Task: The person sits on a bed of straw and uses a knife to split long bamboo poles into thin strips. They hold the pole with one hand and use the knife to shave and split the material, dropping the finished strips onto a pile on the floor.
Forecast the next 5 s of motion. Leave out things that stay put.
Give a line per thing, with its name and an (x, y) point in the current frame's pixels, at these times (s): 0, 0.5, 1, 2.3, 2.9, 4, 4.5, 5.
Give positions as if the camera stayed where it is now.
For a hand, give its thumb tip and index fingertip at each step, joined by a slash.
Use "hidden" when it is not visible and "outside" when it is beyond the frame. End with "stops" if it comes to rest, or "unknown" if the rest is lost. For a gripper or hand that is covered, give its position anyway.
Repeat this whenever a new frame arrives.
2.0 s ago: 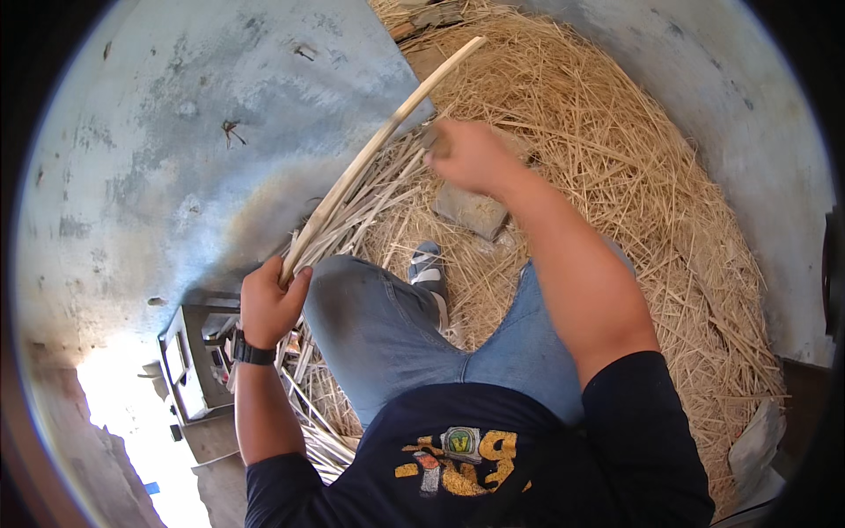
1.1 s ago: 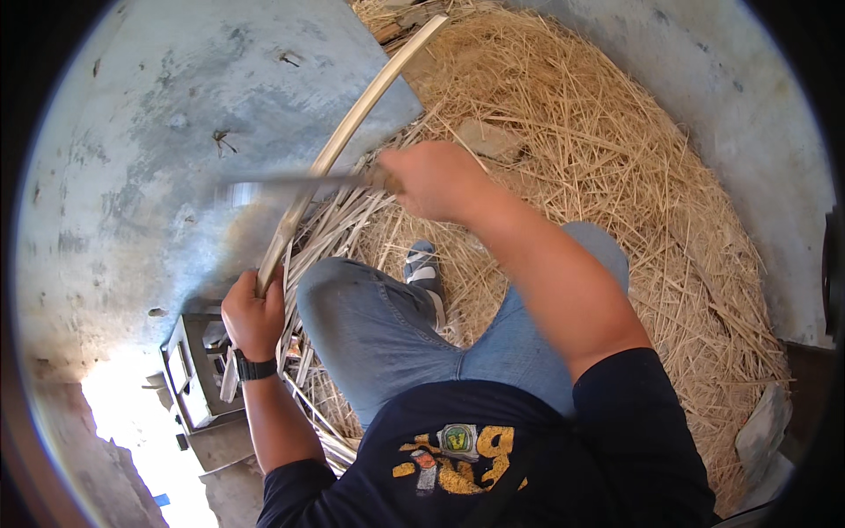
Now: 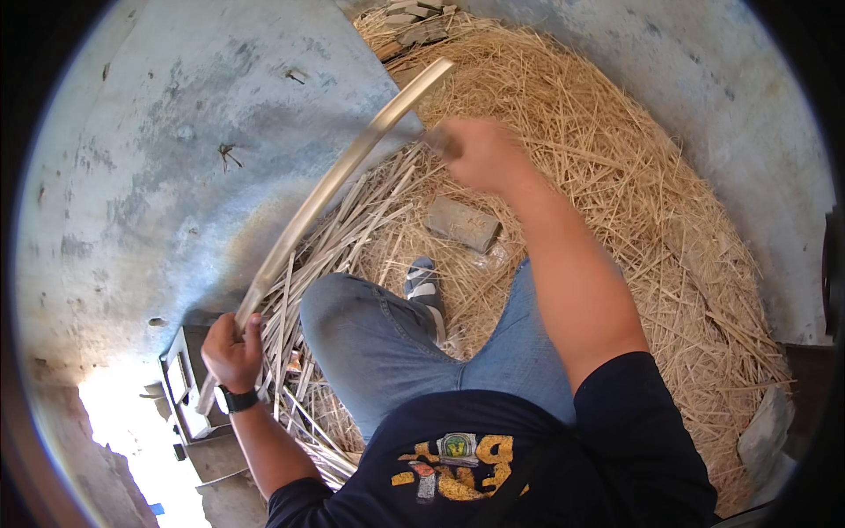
long bamboo strip: (317, 201) (304, 205) (282, 190) (328, 202) (337, 200) (317, 204) (313, 200) (312, 179)
long knife with wooden handle: (376, 129) (449, 65) (350, 131) (328, 208) (344, 166) (378, 104) (383, 100) (365, 94)
left hand: (255, 315)/(238, 330) (248, 326)/(232, 340) (248, 311)/(235, 322) (268, 302)/(262, 296) (270, 300)/(266, 297) (255, 318)/(258, 323) (247, 322)/(249, 323) (241, 323)/(245, 325)
right hand: (447, 159)/(445, 147) (477, 121)/(488, 113) (423, 167)/(429, 152) (420, 200)/(409, 183) (424, 189)/(414, 172) (429, 158)/(422, 136) (430, 150)/(433, 135) (433, 151)/(434, 142)

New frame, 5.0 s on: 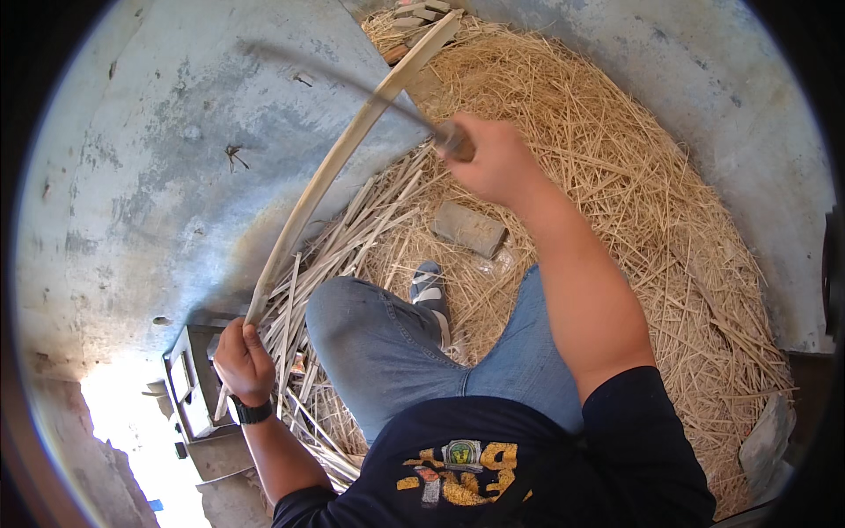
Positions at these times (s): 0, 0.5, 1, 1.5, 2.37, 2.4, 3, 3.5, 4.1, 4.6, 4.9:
long bamboo strip: (321, 181) (323, 195) (325, 215) (329, 205) (330, 201) (330, 202) (327, 219) (327, 200) (333, 204) (337, 209) (354, 208)
long knife with wooden handle: (376, 96) (403, 82) (398, 93) (362, 159) (362, 133) (357, 145) (389, 106) (402, 177) (406, 100) (425, 112) (343, 217)
left hand: (246, 324)/(250, 326) (249, 323)/(254, 327) (253, 326)/(257, 334) (259, 324)/(265, 334) (284, 325)/(272, 333) (284, 325)/(272, 332) (282, 324)/(270, 337) (281, 321)/(272, 329) (281, 328)/(272, 338) (283, 324)/(272, 333) (297, 322)/(286, 330)
right hand: (444, 155)/(444, 147) (458, 146)/(463, 136) (463, 153)/(460, 132) (450, 176)/(445, 163) (448, 175)/(442, 158) (444, 179)/(437, 163) (441, 159)/(453, 149) (420, 199)/(413, 181) (450, 152)/(454, 140) (451, 167)/(450, 152) (432, 217)/(428, 193)

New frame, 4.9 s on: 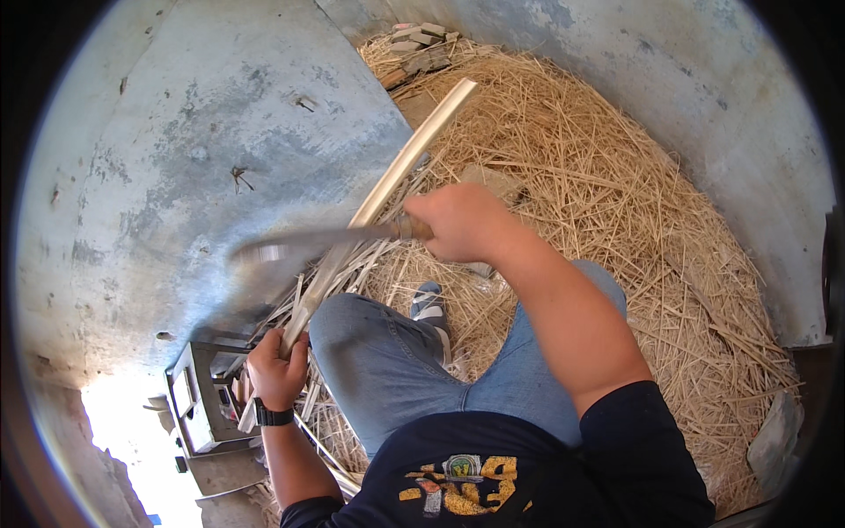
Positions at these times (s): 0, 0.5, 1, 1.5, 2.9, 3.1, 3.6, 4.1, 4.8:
long bamboo strip: (357, 227) (339, 220) (332, 210) (345, 222) (373, 221) (378, 221) (383, 212) (348, 181) (316, 188)
long knife with wooden handle: (346, 235) (337, 227) (339, 261) (442, 89) (448, 109) (460, 110) (481, 104) (510, 95) (509, 106)
left hand: (301, 335)/(291, 342) (300, 341)/(282, 349) (310, 345)/(287, 352) (302, 354)/(284, 357) (329, 296)/(300, 300) (329, 298)/(301, 300) (297, 302)/(270, 275) (208, 306)/(198, 296) (100, 312)/(114, 255)
right hand: (430, 234)/(426, 212) (419, 229)/(410, 210) (423, 239)/(414, 216) (457, 158)/(467, 146) (437, 166)/(444, 163) (440, 158)/(445, 157) (455, 140)/(461, 143) (476, 120)/(478, 131) (482, 119)/(477, 134)

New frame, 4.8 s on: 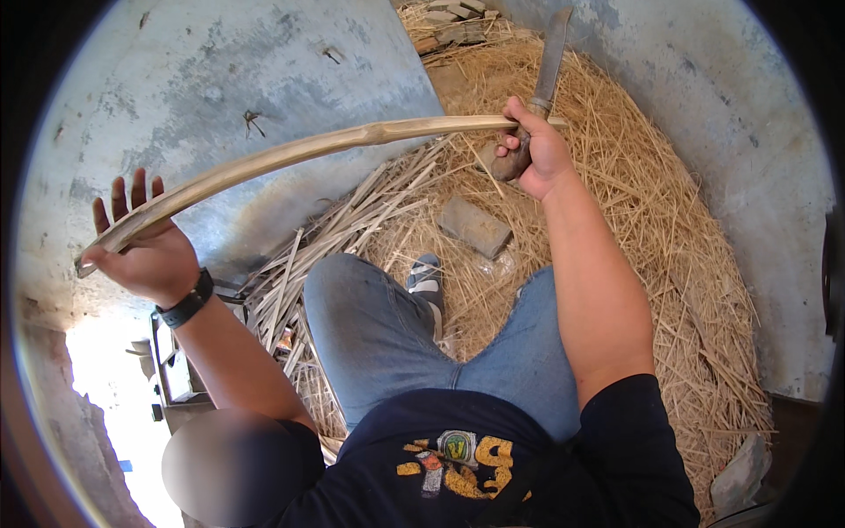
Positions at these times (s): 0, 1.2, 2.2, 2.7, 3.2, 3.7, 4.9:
long bamboo strip: (330, 141) (331, 164) (358, 158) (356, 160) (353, 155) (341, 160) (343, 164)
long knife with wooden handle: (544, 90) (505, 105) (503, 102) (528, 95) (509, 108) (418, 182) (570, 100)
left hand: (82, 260)/(104, 198) (133, 147)/(216, 118) (162, 139)/(258, 113) (188, 121)/(276, 112) (188, 113)/(275, 103) (182, 124)/(259, 117) (177, 131)/(255, 119)
right hand: (513, 97)/(505, 112) (484, 123)/(507, 136) (487, 131)/(504, 139) (502, 100)/(511, 118) (489, 117)/(500, 136) (417, 213)/(438, 217) (544, 100)/(544, 110)

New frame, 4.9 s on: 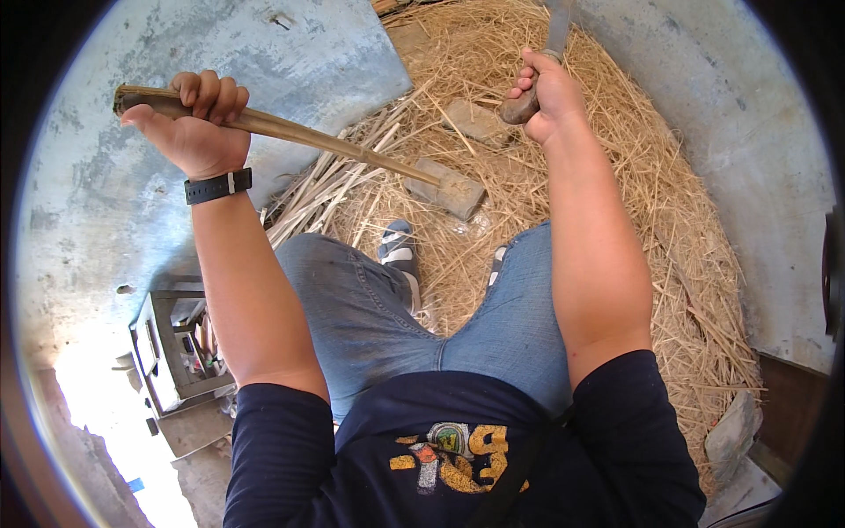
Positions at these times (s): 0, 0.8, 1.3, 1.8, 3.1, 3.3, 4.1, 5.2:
long bamboo strip: (296, 133) (293, 133) (289, 134) (287, 124) (279, 160) (280, 161) (281, 157) (262, 185)
long knife with wooden handle: (553, 50) (552, 49) (472, 67) (416, 173) (414, 190) (395, 183) (338, 166) (344, 167)
left hand: (108, 132)/(193, 99) (108, 135)/(191, 102) (107, 136)/(190, 103) (120, 109)/(190, 90) (116, 179)/(165, 152) (115, 183)/(161, 155) (114, 176)/(162, 148) (86, 302)/(114, 254)
right hand: (524, 50)/(524, 60) (520, 52)/(522, 65) (448, 96)/(465, 102) (417, 214)/(423, 200) (408, 222)/(420, 206) (397, 223)/(405, 207) (361, 218)/(370, 201) (367, 206)/(372, 185)

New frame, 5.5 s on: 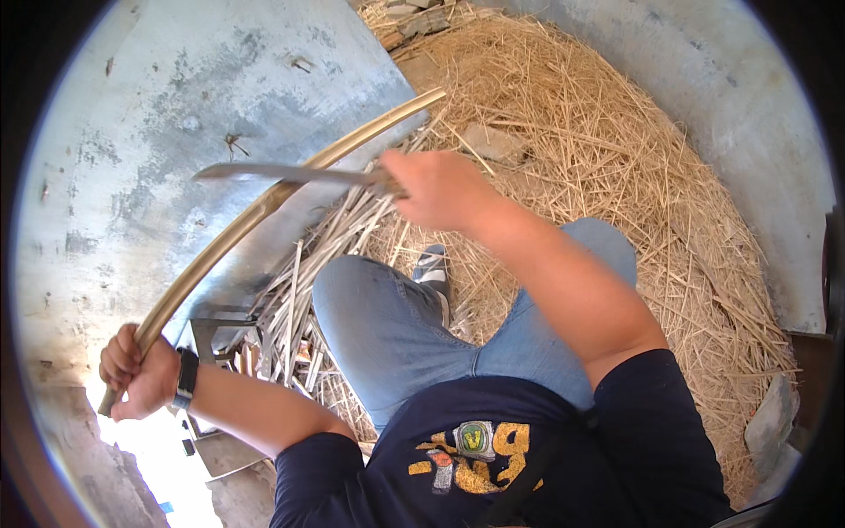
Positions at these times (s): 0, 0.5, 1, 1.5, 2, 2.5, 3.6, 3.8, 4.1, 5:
long bamboo strip: (253, 214) (236, 215) (248, 205) (260, 194) (257, 190) (249, 192) (259, 229) (256, 243) (246, 231) (272, 200)
long knife with wooden handle: (323, 176) (339, 152) (379, 111) (405, 94) (436, 61) (443, 55) (410, 97) (385, 124) (404, 97) (352, 156)
left hand: (110, 420)/(118, 382) (113, 453)/(117, 417) unknown
right hand: (400, 198)/(402, 180) (423, 178)/(426, 161) (435, 160)/(437, 145) (453, 145)/(456, 129) (470, 124)/(469, 106) (480, 119)/(478, 103) (467, 145)/(461, 128) (463, 149)/(455, 132) (463, 143)/(459, 124) (437, 189)/(426, 167)

